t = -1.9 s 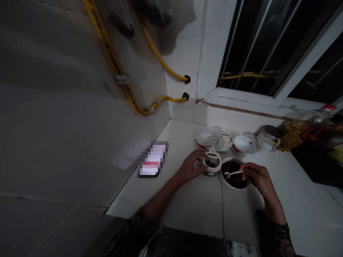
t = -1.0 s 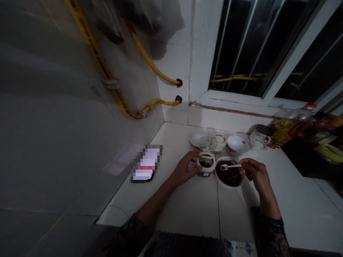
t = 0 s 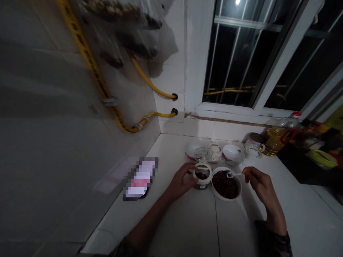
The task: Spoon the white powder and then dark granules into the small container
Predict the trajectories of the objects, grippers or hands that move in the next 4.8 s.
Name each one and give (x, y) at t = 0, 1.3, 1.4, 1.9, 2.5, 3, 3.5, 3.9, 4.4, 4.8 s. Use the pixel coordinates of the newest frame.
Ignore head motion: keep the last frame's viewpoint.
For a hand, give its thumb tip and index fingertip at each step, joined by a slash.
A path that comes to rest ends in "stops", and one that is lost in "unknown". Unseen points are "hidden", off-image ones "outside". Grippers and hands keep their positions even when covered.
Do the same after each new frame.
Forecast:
small white plastic spoon: (235, 174) (226, 181) (227, 182) (228, 181) (224, 173) (225, 171) (227, 177) (228, 177) (228, 172) (208, 174)
right hand: (245, 171)/(243, 174) (232, 177)/(231, 180) (234, 178)/(233, 180) (238, 177)/(236, 178) (234, 170)/(233, 171) (236, 171)/(233, 174) (233, 173)/(231, 176) (237, 173)/(236, 174) (240, 170)/(238, 170) (221, 177)/(217, 180)

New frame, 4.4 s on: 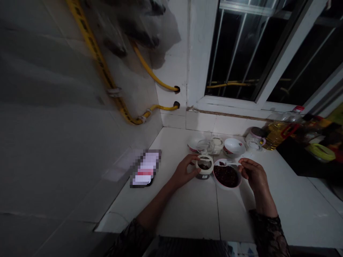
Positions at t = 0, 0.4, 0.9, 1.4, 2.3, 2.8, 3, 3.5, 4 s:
small white plastic spoon: (229, 163) (210, 165) (232, 165) (227, 169) (229, 169) (227, 169) (228, 168) (215, 164) (229, 169)
right hand: (240, 162)/(239, 162) (222, 167)/(218, 171) (239, 163)/(237, 166) (234, 166)/(232, 168) (237, 166)/(235, 166) (235, 166)/(233, 166) (237, 165)/(236, 165) (226, 164)/(223, 167) (236, 165)/(234, 169)

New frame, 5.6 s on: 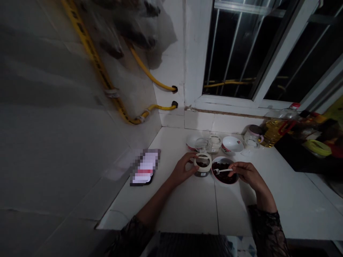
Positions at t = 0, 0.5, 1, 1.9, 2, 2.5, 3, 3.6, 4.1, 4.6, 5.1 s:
small white plastic spoon: (223, 171) (223, 169) (222, 160) (223, 165) (224, 164) (226, 165) (224, 169) (226, 162) (211, 162) (223, 165) (226, 164)
right hand: (230, 167)/(228, 168) (232, 165)/(230, 166) (232, 158)/(229, 159) (230, 161)/(227, 163) (231, 160)/(229, 163) (233, 161)/(234, 164) (230, 164)/(229, 166) (235, 160)/(234, 161) (223, 163)/(217, 162) (231, 161)/(226, 162) (235, 160)/(232, 162)

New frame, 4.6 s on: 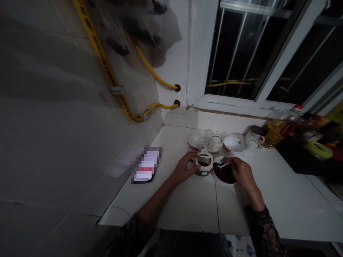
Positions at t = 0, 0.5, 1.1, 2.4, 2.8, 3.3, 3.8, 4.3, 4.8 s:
small white plastic spoon: (224, 165) (228, 164) (226, 161) (227, 166) (227, 166) (221, 158) (226, 159) (224, 164) (226, 165)
right hand: (232, 162)/(227, 162) (236, 160)/(234, 162) (235, 157)/(234, 158) (236, 161)/(234, 164) (236, 161)/(234, 163) (232, 156)/(229, 157) (240, 157)/(235, 158) (232, 161)/(228, 162) (236, 160)/(233, 163)

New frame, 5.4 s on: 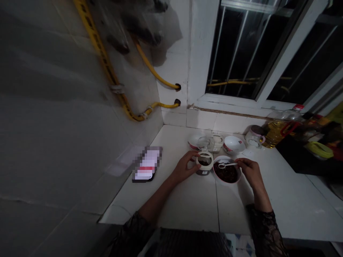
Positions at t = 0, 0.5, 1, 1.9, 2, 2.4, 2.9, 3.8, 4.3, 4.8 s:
small white plastic spoon: (227, 165) (217, 157) (228, 161) (227, 166) (227, 166) (227, 166) (219, 157) (225, 166) (227, 165) (224, 167)
right hand: (237, 161)/(234, 162) (229, 155)/(224, 157) (239, 157)/(235, 159) (236, 162)/(234, 163) (237, 162)/(234, 163) (236, 162)/(233, 163) (231, 155)/(227, 157) (232, 161)/(228, 163) (236, 160)/(233, 162) (231, 161)/(229, 165)

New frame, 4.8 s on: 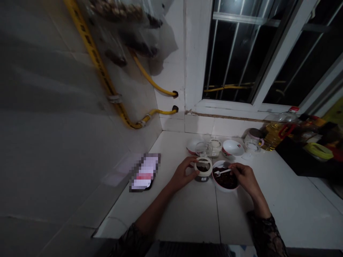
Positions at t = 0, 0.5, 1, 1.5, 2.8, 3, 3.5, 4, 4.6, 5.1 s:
small white plastic spoon: (223, 172) (223, 174) (225, 172) (226, 169) (223, 171) (225, 170) (225, 169) (227, 167) (215, 164) (223, 173)
right hand: (231, 166)/(228, 169) (230, 170)/(227, 174) (232, 167)/(232, 171) (235, 166)/(234, 168) (231, 166)/(227, 168) (234, 165)/(231, 168) (234, 166)/(232, 167) (235, 164)/(234, 165) (226, 163)/(222, 164) (229, 167)/(227, 170)

